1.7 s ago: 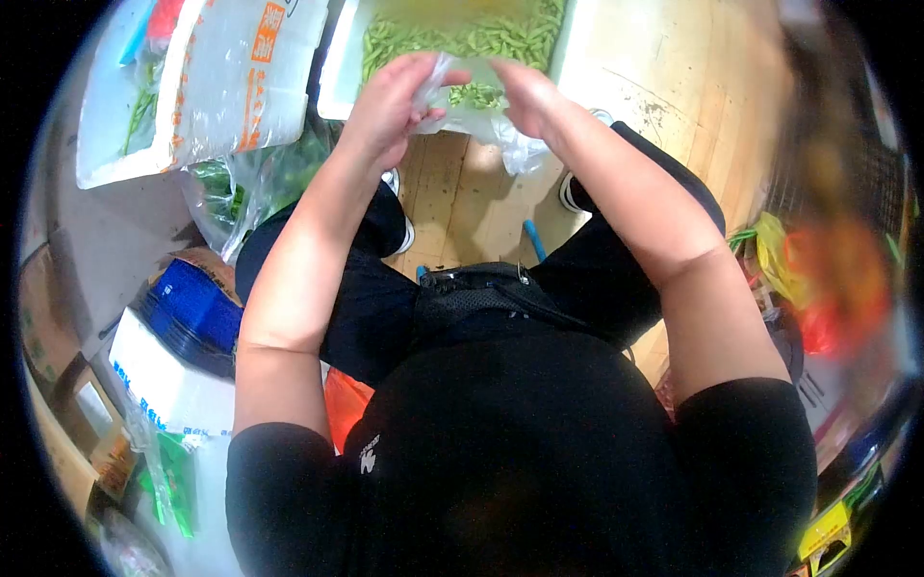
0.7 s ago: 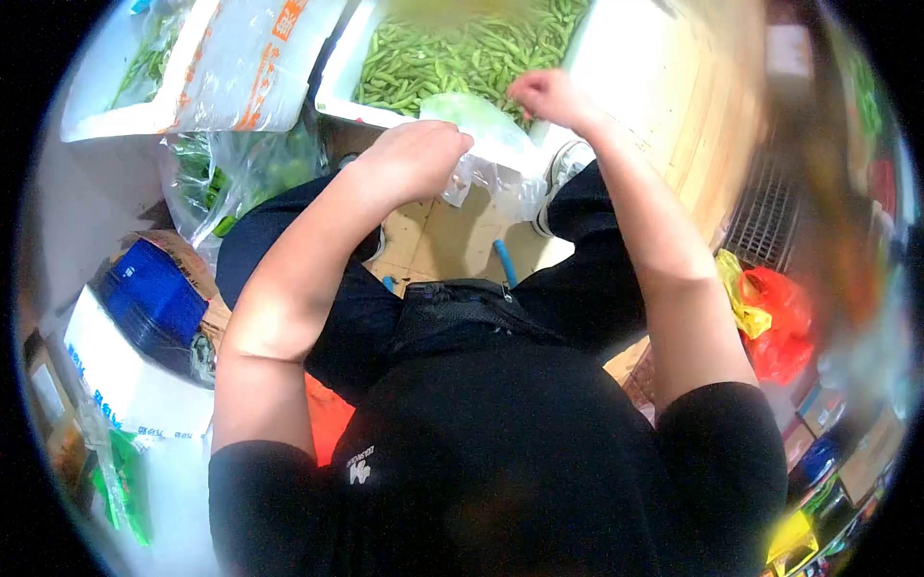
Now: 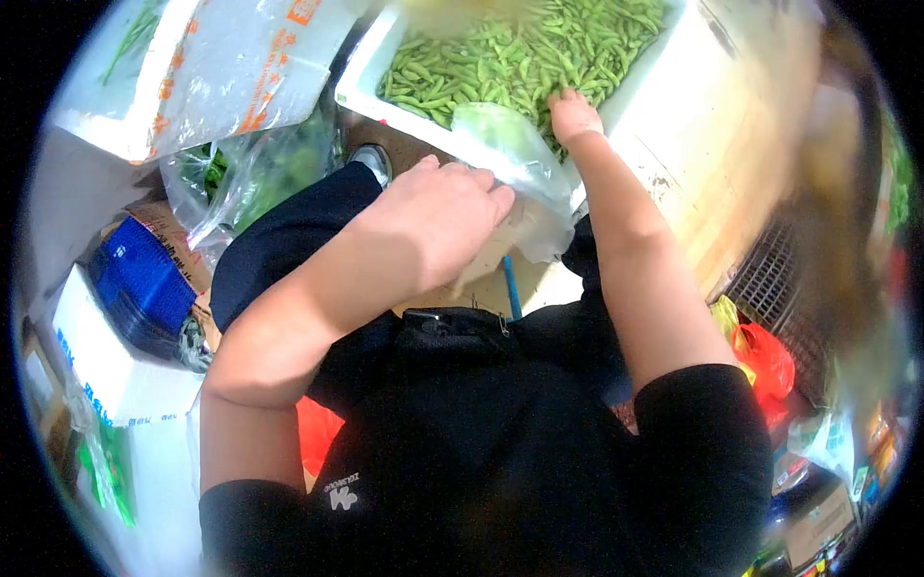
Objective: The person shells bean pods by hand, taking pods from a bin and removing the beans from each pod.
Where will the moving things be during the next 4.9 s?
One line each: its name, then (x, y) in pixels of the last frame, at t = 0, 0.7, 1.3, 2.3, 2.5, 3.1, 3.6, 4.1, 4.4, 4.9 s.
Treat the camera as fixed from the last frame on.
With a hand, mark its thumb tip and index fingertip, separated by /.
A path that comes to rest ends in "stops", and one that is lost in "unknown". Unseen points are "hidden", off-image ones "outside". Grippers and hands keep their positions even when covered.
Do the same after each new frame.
green bean pod: hidden (611, 112) (811, 186) hidden hidden hidden (824, 193) (812, 195) (810, 194) (763, 164)
left hand: (481, 221)/(491, 195) (482, 181)/(489, 157) (527, 98)/(532, 92) outside unknown
right hand: (559, 111)/(553, 105) (614, 83)/(603, 79) (818, 198)/(816, 168) (825, 207)/(833, 189) (821, 200)/(829, 188) (833, 218)/(840, 200) (824, 210)/(829, 179) (814, 203)/(820, 167) stops

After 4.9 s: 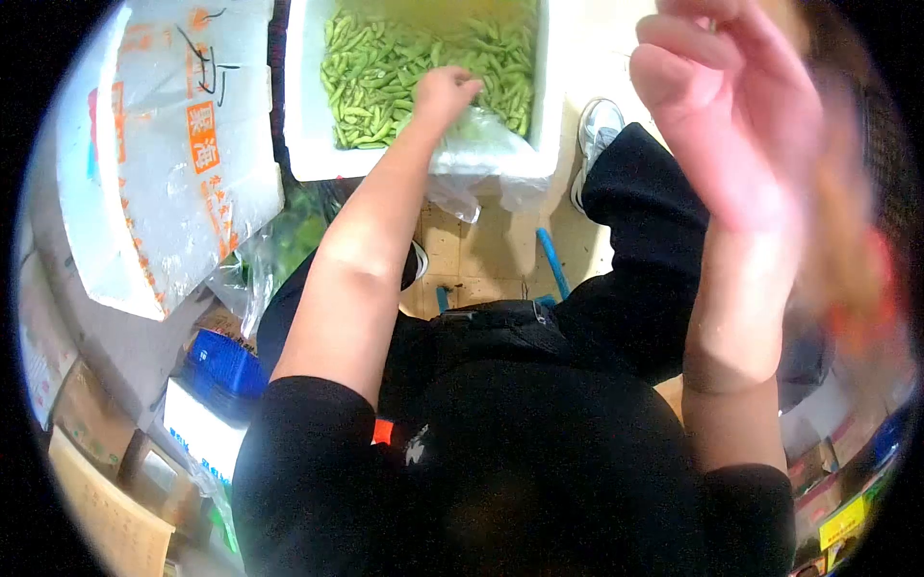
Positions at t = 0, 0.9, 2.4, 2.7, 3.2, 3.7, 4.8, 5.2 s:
green bean pod: outside (311, 146) (407, 132) (391, 124) (355, 98) (400, 33) (363, 102) (361, 107)
green bean pod: hidden (245, 194) (373, 133) (348, 132) (300, 131) (308, 143) (327, 158) (331, 157)
left hand: (480, 84)/(466, 79) (269, 169)/(291, 130) (409, 140)/(411, 146) (393, 124)/(403, 131) (339, 102)/(359, 108) (350, 118)/(380, 105) (372, 120)/(378, 92) (373, 125)/(375, 103)
right hand: outside (340, 143)/(305, 124) (422, 156)/(422, 132) (409, 139)/(417, 121) (377, 117)/(387, 99) (392, 10)/(378, 9) (367, 93)/(352, 85) (367, 100)/(349, 93)

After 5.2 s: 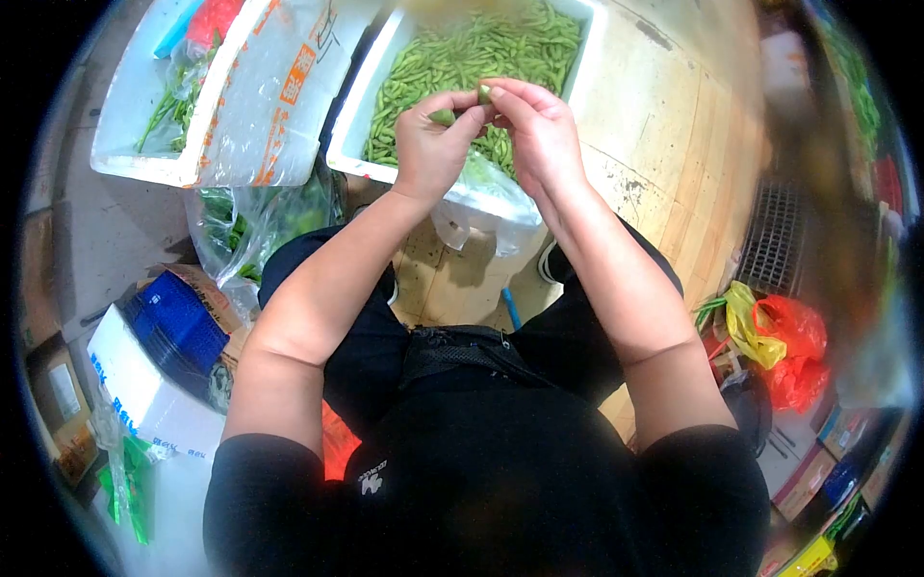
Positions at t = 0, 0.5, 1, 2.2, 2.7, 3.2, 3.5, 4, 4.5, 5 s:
green bean pod: (443, 117) (439, 110) (439, 108) (448, 116) (445, 116) (431, 107) (424, 100) stops
right hand: (496, 91)/(483, 84) (502, 87)/(485, 77) (503, 96)/(495, 86) (497, 109)/(497, 99) (507, 103)/(500, 99) (517, 94)/(508, 88) (500, 103)/(487, 77) (501, 112)/(479, 83) (494, 112)/(483, 90) (489, 105)/(483, 90)

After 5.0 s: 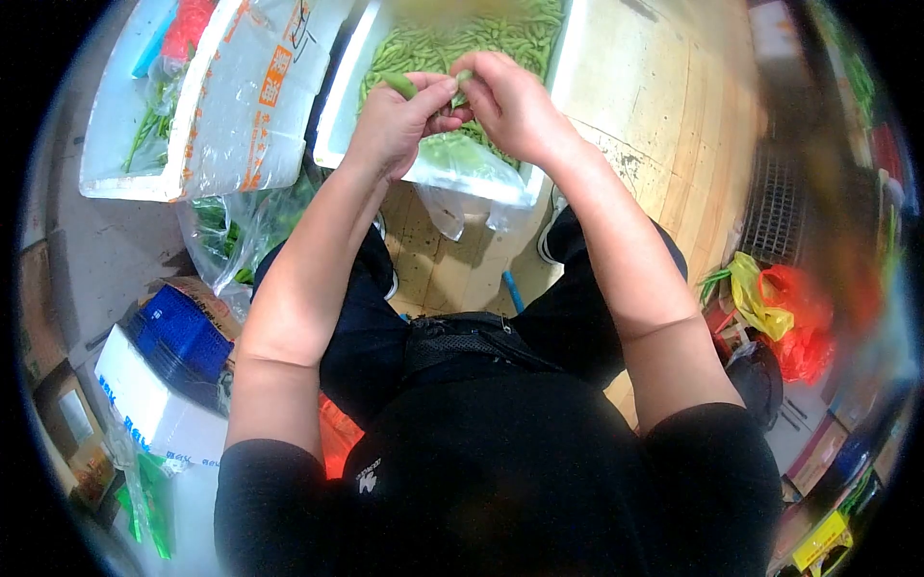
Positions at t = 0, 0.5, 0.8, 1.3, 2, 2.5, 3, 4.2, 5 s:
green bean pod: (461, 87) (454, 88) (443, 84) (196, 40) hidden hidden hidden hidden hidden
green bean pod: hidden (431, 113) (418, 119) (218, 81) (399, 90) (460, 81) (448, 75) stops
green bean pod: (400, 85) (396, 84) (389, 87) (383, 91) (375, 98) (379, 94) (378, 93) (372, 93) (391, 107)
left hand: (452, 84)/(458, 86) (443, 80)/(452, 87) (432, 80)/(439, 88) (196, 55)/(206, 39) (381, 49)/(412, 38) (431, 83)/(442, 70) (435, 80)/(440, 66) (426, 87)/(432, 72) (446, 92)/(446, 74)
right hand: (468, 86)/(460, 72) (465, 79)/(457, 64) (498, 55)/(490, 39) (489, 55)/(474, 47) (433, 104)/(429, 83) (460, 90)/(455, 61) (463, 79)/(456, 70) stops

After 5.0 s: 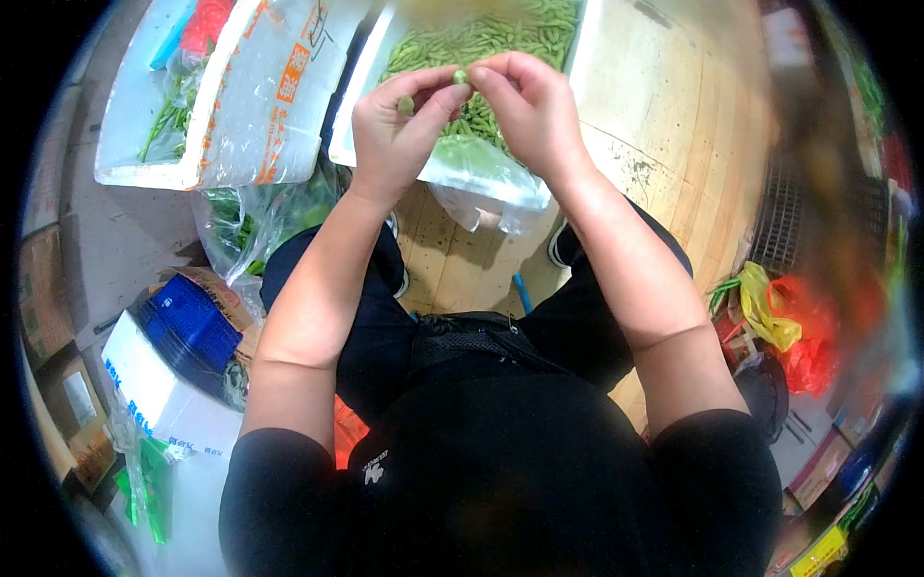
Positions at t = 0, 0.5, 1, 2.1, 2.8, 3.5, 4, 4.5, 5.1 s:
green bean pod: (461, 78) (477, 90) (465, 83) (462, 92) (184, 70) hidden hidden hidden hidden
green bean pod: (406, 105) (394, 91) (390, 89) (409, 92) (199, 117) (454, 83) (461, 93) (464, 107) (461, 96)
left hand: (460, 92)/(460, 75) (451, 88)/(464, 81) (441, 84)/(454, 82) (451, 89)/(454, 88) (170, 92)/(174, 81) (448, 99)/(457, 64) (456, 101)/(465, 107) (455, 115)/(452, 116) (445, 107)/(456, 107)
right hand: (477, 75)/(473, 74) (490, 78)/(483, 82) (482, 91)/(473, 67) (495, 59)/(470, 55) (498, 61)/(477, 56) (498, 63)/(477, 55) (480, 101)/(475, 85) (477, 118)/(489, 106) (479, 104)/(495, 101)

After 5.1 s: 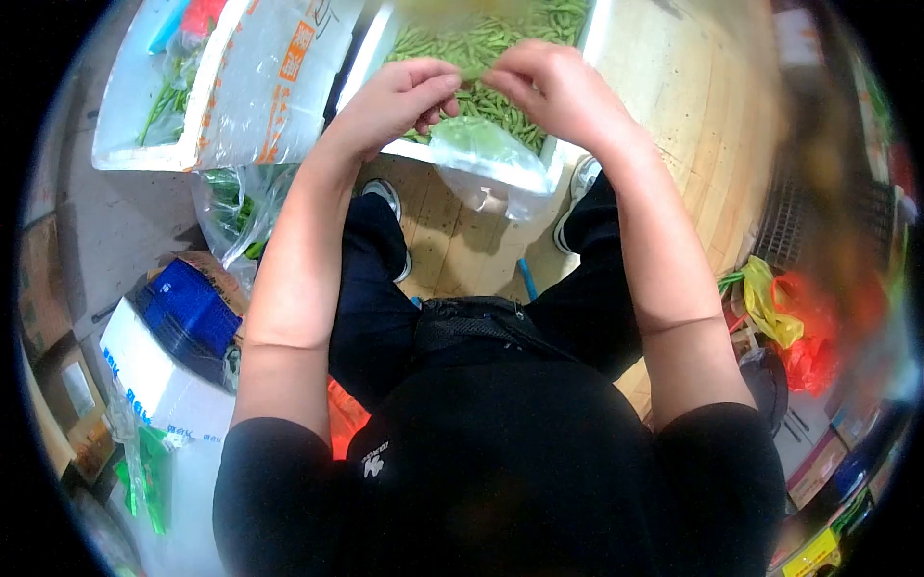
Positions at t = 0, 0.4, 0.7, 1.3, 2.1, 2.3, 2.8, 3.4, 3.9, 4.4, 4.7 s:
green bean pod: (474, 74) (475, 69) (472, 70) (475, 72) (476, 57) (480, 60) (470, 54) (440, 60) (454, 57) (469, 55) (469, 62)
left hand: (457, 84)/(467, 85) (464, 83)/(469, 64) (468, 83)/(473, 65) (454, 70)/(470, 74) (450, 60)/(475, 54) (463, 75)/(471, 50) (449, 55)/(469, 46) (424, 44)/(445, 42) (439, 42)/(449, 40) (454, 64)/(455, 57) (455, 69)/(457, 62)
right hand: (493, 82)/(509, 79) (494, 76)/(507, 81) (488, 77)/(496, 81) (491, 69)/(479, 87) (494, 54)/(487, 78) (490, 63)/(484, 82) (481, 52)/(469, 74) (455, 62)/(446, 86) (475, 61)/(473, 71) (494, 59)/(474, 45) (488, 66)/(471, 52)

